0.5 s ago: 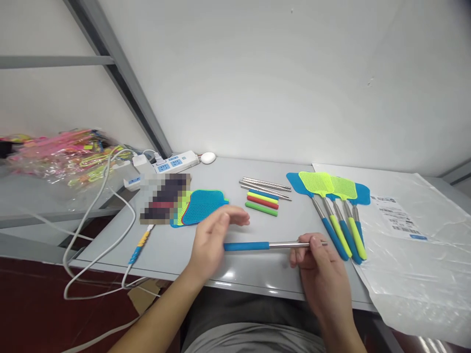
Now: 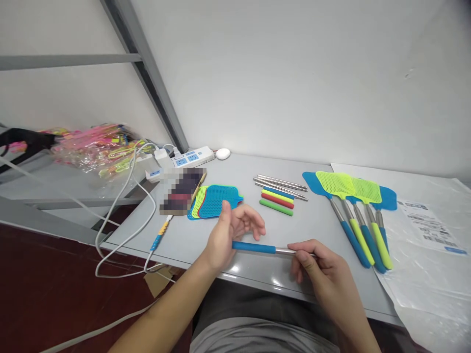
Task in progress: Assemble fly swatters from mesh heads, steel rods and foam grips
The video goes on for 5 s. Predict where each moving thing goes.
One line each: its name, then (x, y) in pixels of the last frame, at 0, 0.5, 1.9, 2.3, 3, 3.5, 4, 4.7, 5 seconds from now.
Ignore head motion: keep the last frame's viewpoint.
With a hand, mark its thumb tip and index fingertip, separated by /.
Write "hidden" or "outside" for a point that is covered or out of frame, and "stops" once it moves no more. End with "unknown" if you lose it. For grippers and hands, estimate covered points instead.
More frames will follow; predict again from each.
blue foam grip: (254, 248) (260, 261) (268, 249) (290, 259) (292, 267) hidden hidden hidden hidden
telescopic steel rod: (290, 252) (290, 256) (286, 232) (312, 246) (323, 255) (323, 262) (318, 261) (313, 263) (304, 261)
blue mesh swatter head: (219, 200) (219, 200) (326, 244) (363, 231) (399, 255) (404, 253) (389, 246) (385, 249) (366, 241)
left hand: (224, 198)/(260, 225) (278, 261)/(280, 259) (280, 246)/(288, 244) (308, 260)/(311, 264) (313, 272)/(327, 260) (306, 276)/(321, 266) (301, 275)/(315, 264) (299, 276)/(315, 266) (293, 277)/(299, 273)
right hand: (297, 251)/(287, 251) (299, 253)/(291, 248) (357, 241)/(347, 243) (367, 242)/(362, 246) (389, 261)/(376, 282) (394, 260)/(388, 270) (379, 254)/(373, 270) (352, 255)/(350, 280) (341, 250)/(340, 278)

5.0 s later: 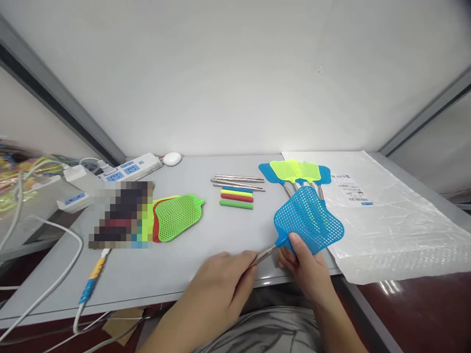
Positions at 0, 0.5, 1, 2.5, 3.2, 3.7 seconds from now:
telescopic steel rod: (265, 254) (270, 257) (276, 260) (287, 253) (292, 251) (304, 245)
blue mesh swatter head: (308, 221) (294, 221) (310, 225) (347, 207) (365, 197) (383, 193)
left hand: (256, 274)/(263, 267) (271, 253)/(279, 273) (276, 264)/(272, 290) (277, 266)/(270, 291) (279, 267)/(271, 291) (282, 267)/(273, 293)
right hand: (291, 234)/(296, 258) (270, 244)/(278, 267) (280, 243)/(285, 254) (292, 236)/(296, 258) (293, 235)/(295, 259) (290, 240)/(296, 268)

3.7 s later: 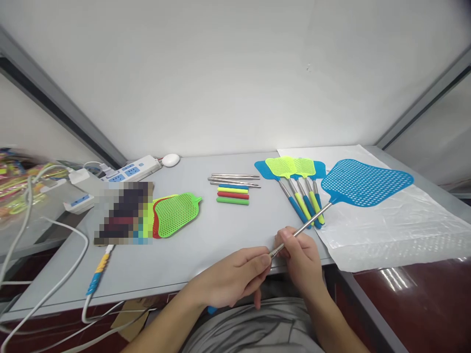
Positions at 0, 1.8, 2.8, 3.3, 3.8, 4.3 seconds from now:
blue foam grip: (212, 310) (207, 313) (199, 312) hidden hidden hidden
telescopic steel rod: (294, 235) (308, 229) (320, 222) (334, 215) (349, 217) (349, 222)
blue mesh swatter head: (365, 182) (408, 162) (419, 148) (443, 129) (451, 133) outside
left hand: (272, 256)/(265, 280) (272, 260)/(258, 283) (268, 263)/(252, 288) (269, 262)/(255, 288) (267, 267)/(251, 295) (269, 280)/(260, 304)
right hand: (280, 232)/(287, 258) (273, 237)/(283, 260) (313, 206)/(317, 235) (294, 217)/(303, 243) (313, 216)/(318, 244) (304, 226)/(309, 255)

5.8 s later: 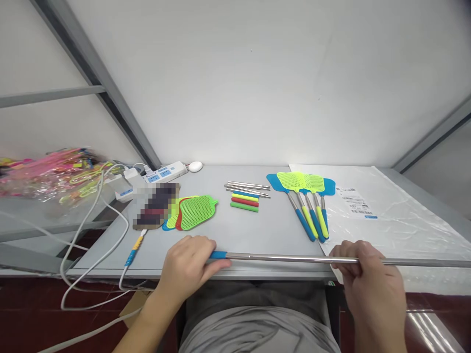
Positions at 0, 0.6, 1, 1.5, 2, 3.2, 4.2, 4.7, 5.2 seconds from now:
blue foam grip: (214, 255) (167, 232) (171, 214) (184, 229) (192, 235) (181, 236) (170, 237) (200, 236) (165, 237)
telescopic steel rod: (350, 260) (311, 239) (300, 231) (307, 228) (306, 229) (293, 232) (280, 235) (292, 236) (253, 234)
blue mesh swatter head: hidden (454, 232) outside (459, 223) hidden (391, 219) (381, 225) (389, 229) (359, 228)
left hand: (230, 259)/(214, 255) (165, 230)/(149, 225) (164, 202)/(151, 202) (166, 217)/(164, 222) (177, 225)/(184, 227) (155, 223)/(168, 232) (159, 223)/(162, 235) (186, 219)/(194, 233) (155, 224)/(157, 236)
right hand: (353, 242)/(361, 277) (305, 232)/(300, 240) (299, 227)/(292, 229) (304, 224)/(298, 227) (307, 229)/(301, 235) (305, 232)/(300, 232) (315, 232)/(309, 234) (306, 234)/(303, 235) (334, 228)/(321, 230)

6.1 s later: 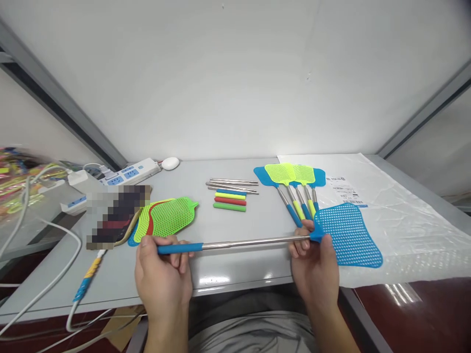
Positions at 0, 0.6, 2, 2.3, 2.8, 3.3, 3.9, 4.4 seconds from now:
blue foam grip: (180, 248) (164, 246) (236, 247) (229, 240) (227, 241) (269, 241) (256, 245) (255, 242)
telescopic steel rod: (256, 242) (242, 239) (273, 238) (265, 225) (263, 222) (280, 211) (243, 229) (246, 225)
blue mesh swatter head: (347, 235) (327, 231) (333, 221) (313, 201) (311, 197) (309, 156) (199, 186) (214, 179)
left hand: (157, 235)/(167, 248) (138, 233)/(150, 246) (218, 239)/(217, 268) (223, 243)/(225, 245) (224, 243)/(226, 255) (262, 251)/(266, 255) (215, 201)/(229, 205) (240, 217)/(252, 216)
right hand: (326, 231)/(306, 225) (325, 230)/(324, 231) (325, 224)/(320, 222) (297, 210)/(301, 215) (281, 212)/(278, 207) (263, 227)/(260, 241) (243, 240)/(249, 253) (245, 240)/(239, 237)

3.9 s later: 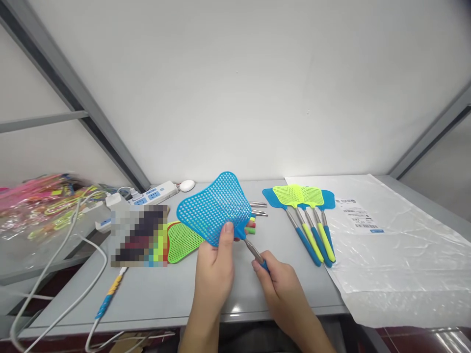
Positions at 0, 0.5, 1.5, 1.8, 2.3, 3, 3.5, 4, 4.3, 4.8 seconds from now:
blue foam grip: (266, 269) (266, 266) (261, 272) (310, 245) (320, 227) (316, 234) (320, 240) stops
telescopic steel rod: (254, 251) (257, 247) (240, 248) (297, 218) (311, 213) stops
blue mesh swatter head: (215, 209) (228, 201) (201, 213) (277, 178) (299, 191) (300, 193) stops
left hand: (230, 223)/(241, 227) (251, 239)/(262, 238) (233, 249)/(241, 243) (258, 255)/(263, 254) (271, 260)/(276, 257) (273, 264)/(278, 264) (245, 257)/(248, 254) (252, 261)/(254, 257) stops
right hand: (254, 263)/(260, 278) (256, 263)/(250, 260) (255, 270)/(252, 258) (304, 241)/(304, 229) (322, 228)/(318, 220) (311, 231)/(310, 221) (260, 271)/(253, 258) (318, 256)/(329, 238) (318, 257)/(325, 240) (315, 257)/(324, 239)

